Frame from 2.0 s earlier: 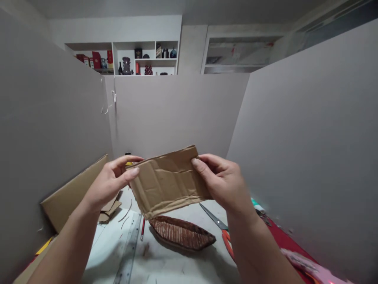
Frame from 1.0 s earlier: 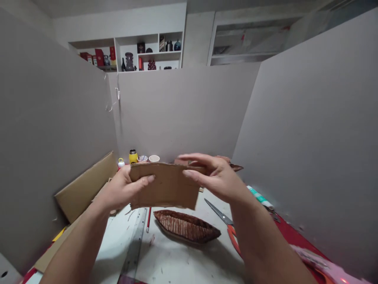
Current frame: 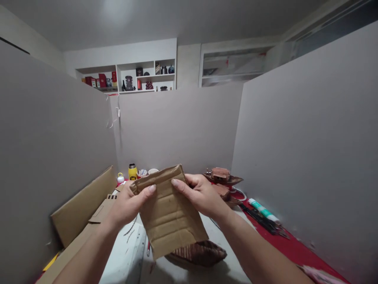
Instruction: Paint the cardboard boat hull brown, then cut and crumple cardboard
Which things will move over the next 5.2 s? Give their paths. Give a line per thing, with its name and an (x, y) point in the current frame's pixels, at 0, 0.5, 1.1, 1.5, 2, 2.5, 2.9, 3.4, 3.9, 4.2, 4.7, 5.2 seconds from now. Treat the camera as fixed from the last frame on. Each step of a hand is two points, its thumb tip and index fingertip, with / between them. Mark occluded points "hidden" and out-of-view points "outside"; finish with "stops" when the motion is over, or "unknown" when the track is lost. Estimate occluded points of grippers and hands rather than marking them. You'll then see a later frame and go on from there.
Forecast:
creased rectangular cardboard piece: (169, 212) (171, 214) (170, 220) (173, 227) (175, 214) (170, 213) (174, 208) (171, 196) (170, 190) (174, 188) (170, 184) (173, 199)
left hand: (159, 187)/(160, 190) (160, 189)/(161, 196) (162, 190)/(168, 196) (163, 194)/(167, 199) (163, 191)/(161, 204) (155, 190)/(147, 210) (160, 191)/(158, 202) (159, 188)/(153, 203) (162, 187)/(159, 194) (165, 187)/(164, 197) (161, 189)/(156, 201) (161, 185)/(156, 199)
right hand: (171, 181)/(170, 192) (174, 182)/(176, 195) (174, 184)/(173, 197) (177, 194)/(170, 200) (177, 186)/(177, 195) (173, 194)/(168, 192) (173, 189)/(171, 192) (176, 193)/(168, 183) (167, 186)/(165, 185) (176, 188)/(166, 180) (168, 188)/(171, 196) (177, 186)/(169, 177)

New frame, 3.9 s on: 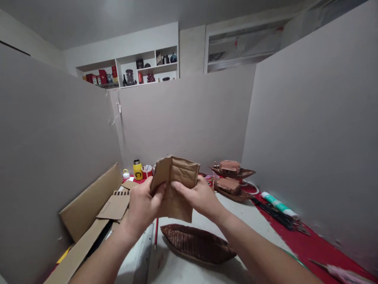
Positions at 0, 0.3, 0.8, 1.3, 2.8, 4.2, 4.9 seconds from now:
creased rectangular cardboard piece: (174, 187) (176, 186) (173, 181) (176, 197) (173, 200) (177, 201) (171, 191)
left hand: (164, 184)/(162, 192) (166, 184)/(166, 195) (164, 186)/(160, 198) (162, 182)/(158, 197) (166, 188)/(165, 195) (167, 190)/(161, 202) (167, 186)/(170, 185)
right hand: (169, 183)/(167, 181) (178, 185)/(169, 176) (171, 185)/(175, 193) (180, 184)/(172, 174) (178, 187)/(176, 192) (178, 182)/(191, 193) (177, 188)/(179, 198)

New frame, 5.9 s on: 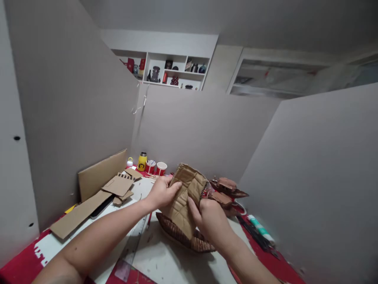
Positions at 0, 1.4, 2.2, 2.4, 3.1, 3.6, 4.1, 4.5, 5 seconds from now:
creased rectangular cardboard piece: (184, 199) (195, 260) (194, 273) (195, 280) (189, 238) (190, 270) (188, 273) outside outside
left hand: (184, 184)/(180, 192) (177, 243)/(179, 233) (178, 254)/(182, 247) (178, 258)/(183, 254) (181, 238)/(180, 244) (186, 252)/(190, 266) (183, 250)/(180, 255) (188, 260)/(192, 247) (189, 225)/(222, 255)

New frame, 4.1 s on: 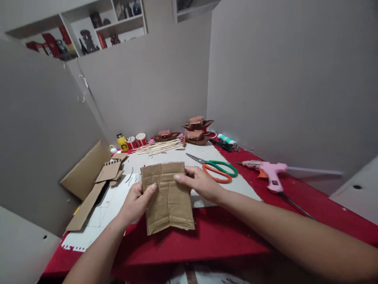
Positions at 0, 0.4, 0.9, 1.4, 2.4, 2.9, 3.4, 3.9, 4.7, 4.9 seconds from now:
creased rectangular cardboard piece: (167, 196) (173, 201) (181, 192) (170, 186) (167, 187) (166, 197) (174, 208) (178, 200) (152, 140) (147, 141)
left hand: (158, 185)/(163, 190) (158, 189)/(166, 180) (152, 168)/(184, 172) (148, 165)/(171, 164) (148, 170)/(166, 171) (147, 174)/(178, 182) (176, 202)/(186, 185) (171, 188)/(182, 185) (138, 137)/(140, 135) (137, 139)/(138, 135)
right hand: (171, 180)/(168, 180) (179, 175)/(177, 178) (191, 164)/(185, 167) (185, 175)/(188, 180) (177, 183)/(184, 187) (176, 177)/(179, 182) (177, 182)/(176, 185) unknown

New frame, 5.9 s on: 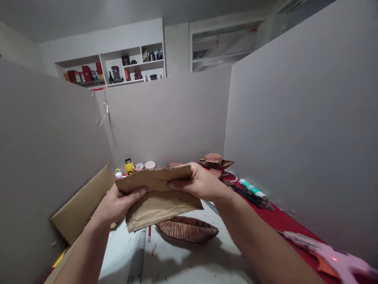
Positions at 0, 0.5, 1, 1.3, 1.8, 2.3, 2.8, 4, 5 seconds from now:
creased rectangular cardboard piece: (159, 196) (156, 190) (141, 173) (156, 188) (158, 190) (160, 192) (156, 196) (160, 191) (162, 210)
left hand: (147, 189)/(145, 184) (139, 181)/(139, 177) (139, 175)/(138, 168) (150, 183)/(152, 177) (151, 186)/(155, 190) (150, 190)/(154, 199) (147, 183)/(153, 177) (141, 178)/(151, 170) (146, 201)/(156, 197)
right hand: (167, 188)/(164, 187) (164, 180)/(161, 177) (157, 180)/(152, 171) (161, 180)/(157, 180) (157, 185)/(160, 194) (161, 182)/(167, 191) (160, 179)/(162, 188) (160, 171)/(160, 176) (166, 192)/(162, 171)

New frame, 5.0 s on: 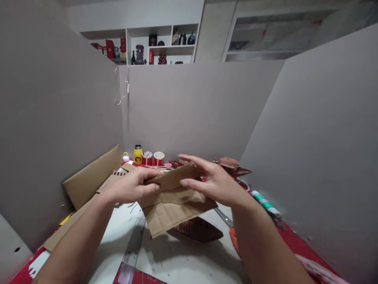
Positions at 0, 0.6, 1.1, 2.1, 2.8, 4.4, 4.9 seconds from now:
creased rectangular cardboard piece: (175, 200) (179, 186) (178, 191) (174, 215) (127, 239) hidden (148, 222)
left hand: (159, 187)/(169, 185) (164, 177)/(164, 170) (162, 183)/(167, 184) (99, 199)/(150, 198) (150, 155)/(152, 185) unknown
right hand: (182, 183)/(180, 160) (187, 177)/(183, 170) (188, 181)/(183, 176) (182, 187)/(174, 199) (211, 266)/(179, 236) unknown

